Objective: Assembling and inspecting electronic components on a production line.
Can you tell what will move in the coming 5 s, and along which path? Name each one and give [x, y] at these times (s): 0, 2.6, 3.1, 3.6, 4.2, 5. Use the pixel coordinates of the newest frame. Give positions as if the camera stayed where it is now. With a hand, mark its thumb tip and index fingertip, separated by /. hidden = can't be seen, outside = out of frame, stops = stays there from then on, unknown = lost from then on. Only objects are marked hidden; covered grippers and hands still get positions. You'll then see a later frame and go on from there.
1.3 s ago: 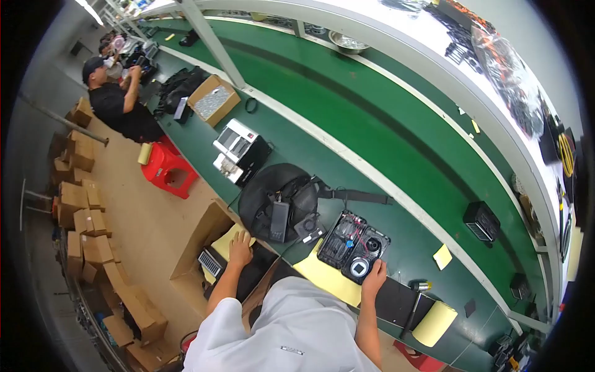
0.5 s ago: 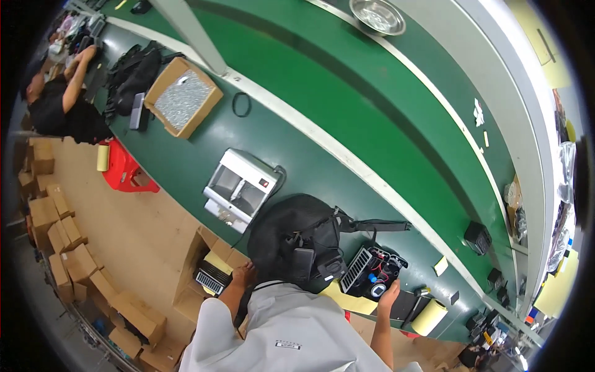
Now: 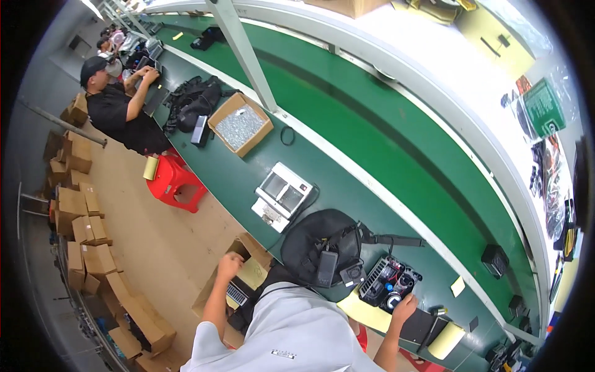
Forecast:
right hand: [411, 294]/[408, 297] [369, 284]/[380, 284] [370, 278]/[372, 274] [367, 310]/[380, 302] [345, 252]/[358, 258] [417, 292]/[418, 290]

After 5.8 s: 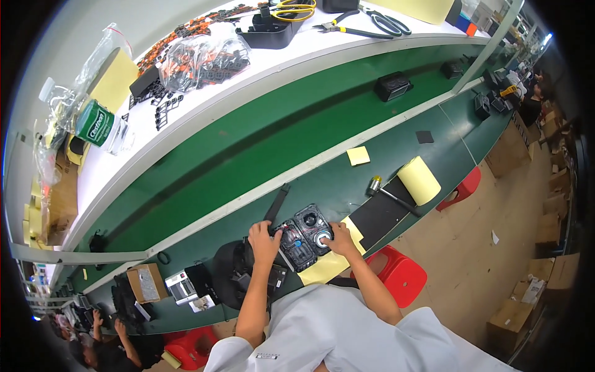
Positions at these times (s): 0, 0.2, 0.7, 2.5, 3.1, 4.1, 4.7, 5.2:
black portable radio with solar panel: [303, 238] [303, 237] [302, 235] [307, 234] [295, 237] [288, 237] [289, 235] [296, 233]
left hand: [279, 232]/[269, 225] [291, 228]/[279, 219] [288, 225]/[277, 221] [289, 233]/[292, 232] [271, 235]/[269, 229] [288, 245]/[273, 238] [290, 243]/[274, 234] [281, 238]/[279, 233]
right hand: [321, 242]/[330, 222] [321, 240]/[330, 224] [313, 225]/[324, 227] [312, 227]/[314, 220] [298, 239]/[312, 215] [292, 247]/[301, 221] [293, 250]/[299, 222] [305, 248]/[306, 220]

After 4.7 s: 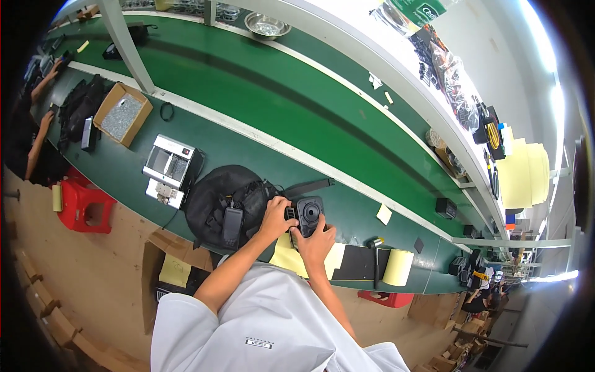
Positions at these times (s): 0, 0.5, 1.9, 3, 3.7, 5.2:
black portable radio with solar panel: [305, 217] [310, 221] hidden [312, 227] hidden [318, 117]
left hand: [296, 222]/[291, 203] [293, 212]/[296, 207] [318, 206]/[314, 201] [313, 203]/[306, 202] [316, 204]/[313, 199] [287, 194]/[289, 184]
right hand: [294, 231]/[323, 216] [301, 237]/[328, 220] [339, 226]/[337, 228] [328, 226]/[336, 220] [319, 225]/[325, 219] [315, 134]/[328, 111]

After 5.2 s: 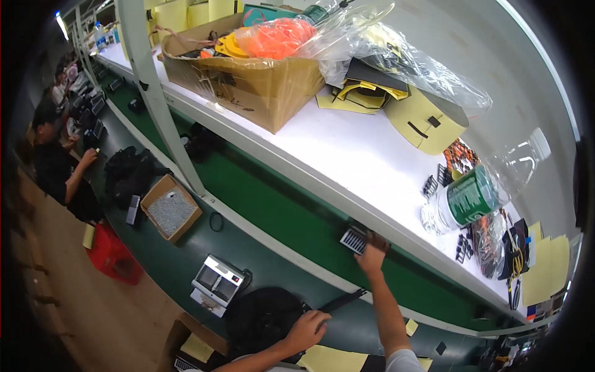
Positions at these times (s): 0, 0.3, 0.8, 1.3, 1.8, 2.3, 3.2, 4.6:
black portable radio with solar panel: [361, 240] [357, 252] [358, 257] [359, 260] [384, 262] [382, 271] [407, 313] [407, 313]
left hand: [324, 322]/[327, 314] [345, 248]/[342, 236] [340, 252]/[337, 241] [346, 239]/[339, 228] [360, 235]/[354, 232] [364, 237]/[356, 225] [265, 317]/[259, 307] [283, 322]/[278, 310]
right hand: [356, 257]/[370, 236] [349, 268]/[360, 254] [356, 259]/[362, 253] [361, 254]/[365, 250] [380, 252]/[386, 248] [387, 274]/[396, 269] [333, 348]/[332, 347] [398, 347]/[400, 348]

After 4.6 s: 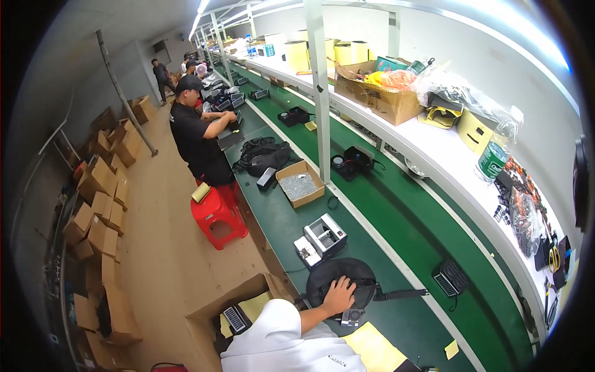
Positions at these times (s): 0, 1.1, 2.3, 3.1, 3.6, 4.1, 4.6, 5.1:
right hand: outside outside [438, 359]/[443, 360] outside/[435, 370] [424, 357]/[434, 353] outside/[438, 370] [384, 368]/outside outside

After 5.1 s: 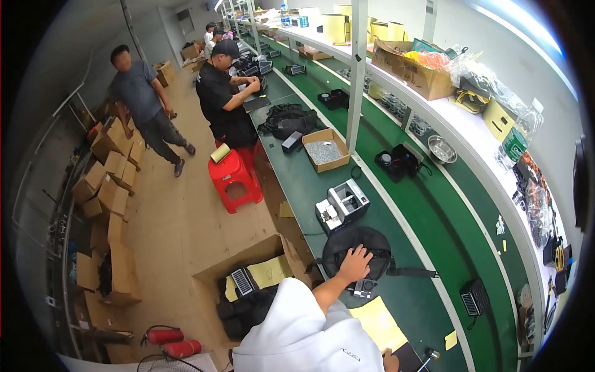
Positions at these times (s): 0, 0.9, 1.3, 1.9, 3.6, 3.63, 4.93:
open black radio housing with speaker and wires: [399, 162] [399, 162] [399, 162] [399, 162] [399, 162] [399, 162] [417, 195]
left hand: [367, 266]/[369, 254] [314, 167]/[312, 166] [377, 266]/[378, 260] [370, 264]/[371, 256] [379, 288]/[387, 280] [380, 297]/[388, 289] [404, 191]/[403, 180]
right hand: [384, 357]/[386, 358] [379, 357]/[381, 363] [381, 355]/[381, 363] [383, 360]/[381, 364] [391, 339]/[386, 338] [389, 330]/[385, 328] [376, 335]/[372, 334]

